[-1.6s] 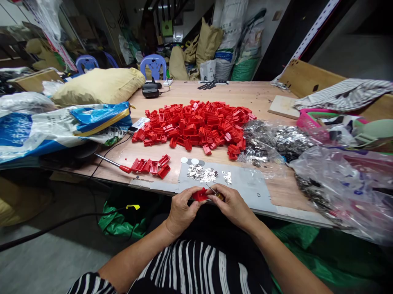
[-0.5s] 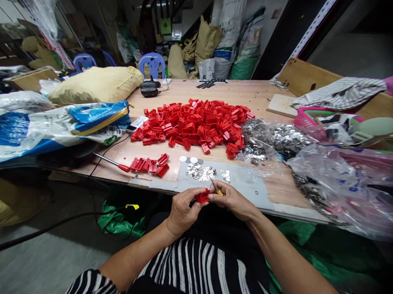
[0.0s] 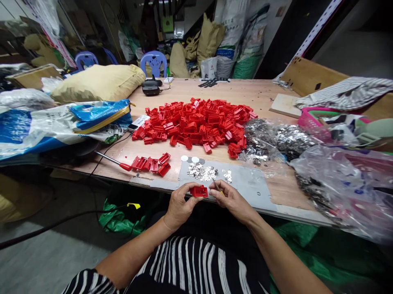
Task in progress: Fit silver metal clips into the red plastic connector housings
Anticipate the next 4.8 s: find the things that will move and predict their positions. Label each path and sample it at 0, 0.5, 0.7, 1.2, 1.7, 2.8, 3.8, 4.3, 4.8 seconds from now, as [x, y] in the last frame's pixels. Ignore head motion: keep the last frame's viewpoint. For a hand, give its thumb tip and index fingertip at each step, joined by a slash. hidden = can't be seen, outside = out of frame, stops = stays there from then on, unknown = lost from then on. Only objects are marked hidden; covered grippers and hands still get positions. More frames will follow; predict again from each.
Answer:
red plastic connector housing: [200, 192] [199, 192] [198, 191] [198, 192] [198, 193] [202, 195] [192, 189] stops
small yellow-handled screwdriver: [218, 189] [215, 190] [214, 190] [211, 196] [208, 196] [220, 191] [236, 172] [225, 174] [221, 175]
left hand: [202, 196]/[201, 186] [200, 197]/[201, 187] [200, 195]/[201, 187] [199, 197]/[206, 186] [200, 197]/[205, 190] [209, 200]/[206, 191] [196, 194]/[192, 185] stops
right hand: [210, 189]/[211, 189] [209, 190]/[208, 193] [212, 190]/[206, 191] [208, 197]/[205, 198] [208, 196]/[204, 198] [211, 192]/[209, 190] [234, 174]/[231, 175] [224, 176]/[222, 177] [217, 178]/[217, 180]

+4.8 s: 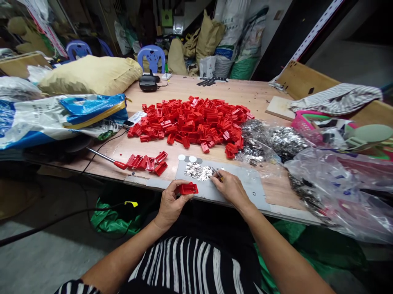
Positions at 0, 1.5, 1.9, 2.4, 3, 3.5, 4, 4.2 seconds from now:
small yellow-handled screwdriver: [218, 175] [211, 188] [205, 191] [200, 190] stops
left hand: [193, 193]/[188, 184] [196, 190]/[193, 173] [193, 191]/[194, 178] stops
right hand: [214, 177]/[214, 180] [210, 190]/[201, 183] [202, 191]/[196, 189] stops

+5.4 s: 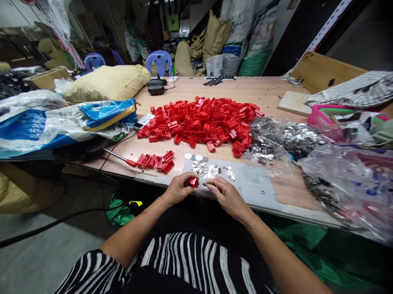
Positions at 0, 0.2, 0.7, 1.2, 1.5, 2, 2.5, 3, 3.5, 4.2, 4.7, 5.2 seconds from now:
red plastic connector housing: [193, 182] [192, 180] [198, 186] [194, 184] [189, 181] [171, 168] stops
red plastic connector housing: [211, 146] [211, 146] [211, 146] [211, 146] [211, 146] [211, 145] [192, 172] [203, 185] [203, 187] [203, 189] [201, 188] [205, 194]
small yellow-handled screwdriver: [211, 185] [216, 185] [211, 188] [209, 178] [208, 172] [221, 175] [234, 177] [247, 180] [234, 172] [222, 190] [226, 186] [220, 190]
left hand: [199, 190]/[199, 180] [199, 183]/[194, 173] [194, 178]/[199, 181] [193, 177]/[197, 180] [189, 175]/[187, 177] [176, 175]/[170, 163] [195, 185]/[195, 169] [198, 179]/[201, 178] [207, 192]/[199, 183] [209, 194]/[206, 183] [207, 193]/[204, 183] [212, 200]/[209, 189]
right hand: [209, 185]/[203, 185] [214, 186]/[208, 182] [206, 191]/[199, 179] [205, 184]/[197, 182] [208, 174]/[201, 172] [209, 155]/[207, 149] [194, 183]/[188, 175] [240, 177]/[238, 177] [232, 173]/[232, 174] [214, 189]/[211, 188] [217, 186]/[214, 183] [210, 193]/[217, 193]

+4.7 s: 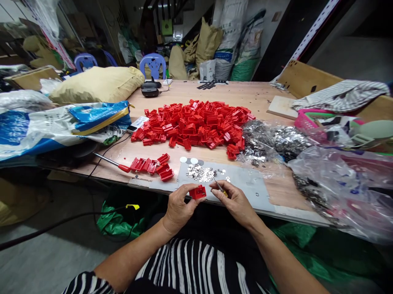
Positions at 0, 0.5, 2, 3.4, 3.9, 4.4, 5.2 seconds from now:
small yellow-handled screwdriver: [222, 189] [216, 194] [220, 182] [217, 189] [216, 195] [210, 195] [214, 190]
left hand: [203, 197]/[199, 187] [208, 205]/[205, 193] [198, 193]/[194, 182] [205, 196]/[203, 180] [198, 195]/[200, 184] [198, 194]/[201, 183] [199, 194]/[197, 182]
right hand: [213, 190]/[209, 187] [206, 196]/[212, 196] [210, 181]/[213, 183] [210, 188]/[213, 192] [211, 195]/[207, 191] [209, 196]/[204, 196] [214, 192]/[207, 188]

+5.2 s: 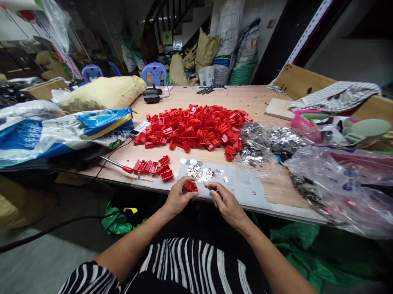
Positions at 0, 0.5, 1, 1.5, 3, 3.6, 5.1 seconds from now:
red plastic connector housing: [190, 187] [193, 188] [194, 191] [161, 165] stops
red plastic connector housing: [187, 147] [187, 147] [187, 147] [187, 147] [197, 191] [203, 195] [202, 194]
small yellow-handled screwdriver: [212, 189] [206, 191] [205, 190] [223, 176] hidden [235, 179] [218, 196]
left hand: [198, 192]/[196, 182] [190, 182]/[193, 184] [192, 184]/[194, 187] [166, 165]/[167, 164] [203, 193]/[197, 186] [205, 201]/[198, 191] [202, 199]/[204, 188]
right hand: [212, 191]/[206, 188] [203, 194]/[195, 183] [203, 191]/[196, 190] [217, 174]/[215, 175] [209, 202]/[201, 199] [232, 179]/[228, 178] [213, 194]/[210, 195]

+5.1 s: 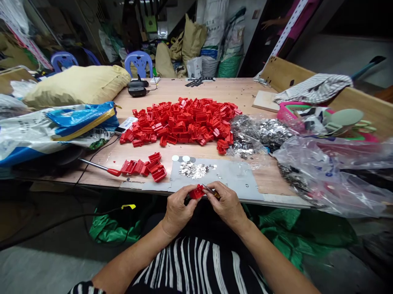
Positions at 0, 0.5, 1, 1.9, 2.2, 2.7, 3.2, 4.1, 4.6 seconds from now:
red plastic connector housing: [196, 193] [200, 195] [202, 202] [195, 193] [194, 193] [196, 195] [196, 195] [200, 200] [179, 184]
small yellow-handled screwdriver: [213, 192] [218, 190] [215, 195] [219, 192] [215, 196] [212, 197] [220, 189] [211, 193] [211, 180]
left hand: [197, 197]/[199, 186] [202, 198]/[200, 186] [200, 191]/[201, 194] [201, 195]/[198, 187] [200, 197]/[197, 187] [203, 201]/[200, 187] [203, 201]/[199, 188] [207, 206]/[203, 193] [187, 188]/[180, 180]
right hand: [208, 191]/[205, 192] [210, 188]/[209, 188] [206, 191]/[206, 191] [211, 192]/[210, 193] [208, 196]/[206, 198] [206, 198]/[205, 201] [211, 190]/[207, 189] [206, 198]/[208, 196] [201, 180]/[201, 181]

